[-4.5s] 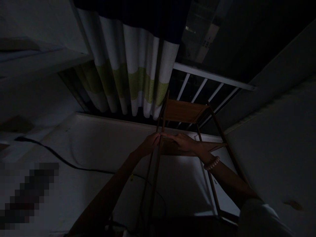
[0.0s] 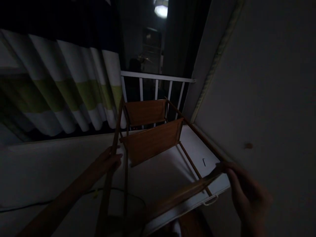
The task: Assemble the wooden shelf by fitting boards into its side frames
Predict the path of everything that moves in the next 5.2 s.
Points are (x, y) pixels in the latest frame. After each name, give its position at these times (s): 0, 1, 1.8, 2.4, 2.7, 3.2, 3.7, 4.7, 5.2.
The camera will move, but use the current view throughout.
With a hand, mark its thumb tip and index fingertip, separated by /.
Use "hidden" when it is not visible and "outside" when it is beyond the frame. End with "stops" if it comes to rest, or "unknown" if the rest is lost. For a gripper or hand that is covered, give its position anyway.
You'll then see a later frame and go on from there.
three-tier wooden shelf: (157, 146) (129, 204) (108, 196) (114, 191) (113, 195) (124, 188) (126, 193) (129, 198) (133, 203)
left hand: (122, 153)/(120, 148) (104, 231)/(127, 202) outside/(115, 218) (93, 234)/(113, 225) outside/(110, 228) (103, 232)/(109, 229) (103, 235)/(104, 233) outside/(109, 233) outside
right hand: (226, 173)/(223, 168) (154, 220)/(154, 204) outside outside outside/(97, 233) outside/(95, 234) outside (130, 226)/(131, 218) (131, 226)/(132, 220)

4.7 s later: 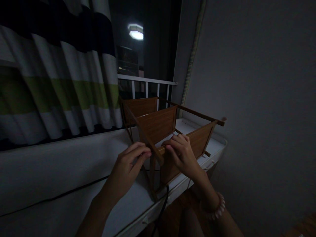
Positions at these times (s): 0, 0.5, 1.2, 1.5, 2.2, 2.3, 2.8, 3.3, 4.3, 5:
three-tier wooden shelf: (161, 130) (165, 132) (173, 132) (175, 133) (174, 134) (175, 134) (174, 133) (176, 133) (172, 133) (173, 133)
left hand: (149, 154)/(151, 157) (152, 156)/(151, 161) (156, 151)/(149, 163) (158, 148)/(151, 159) (159, 151)/(149, 160) (158, 150)/(149, 159) (157, 150)/(150, 155) (161, 149)/(151, 158) (160, 150)/(156, 147) (154, 150)/(157, 157)

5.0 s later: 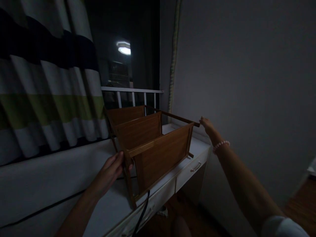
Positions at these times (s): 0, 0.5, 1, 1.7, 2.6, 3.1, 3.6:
three-tier wooden shelf: (146, 137) (144, 137) (140, 137) (134, 148) (121, 142) (121, 137) (127, 133)
left hand: (125, 154)/(131, 161) (125, 153)/(131, 162) (125, 154)/(131, 161) (121, 171)/(122, 170) unknown

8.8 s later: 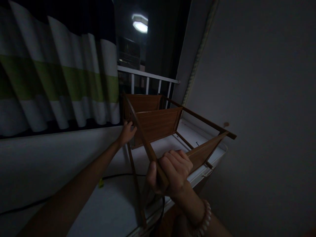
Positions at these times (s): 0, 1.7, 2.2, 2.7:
three-tier wooden shelf: (160, 132) (159, 135) (153, 134) (158, 130)
right hand: (154, 162)/(160, 176) (155, 163)/(160, 175) (159, 162)/(161, 176) (161, 162)/(164, 177)

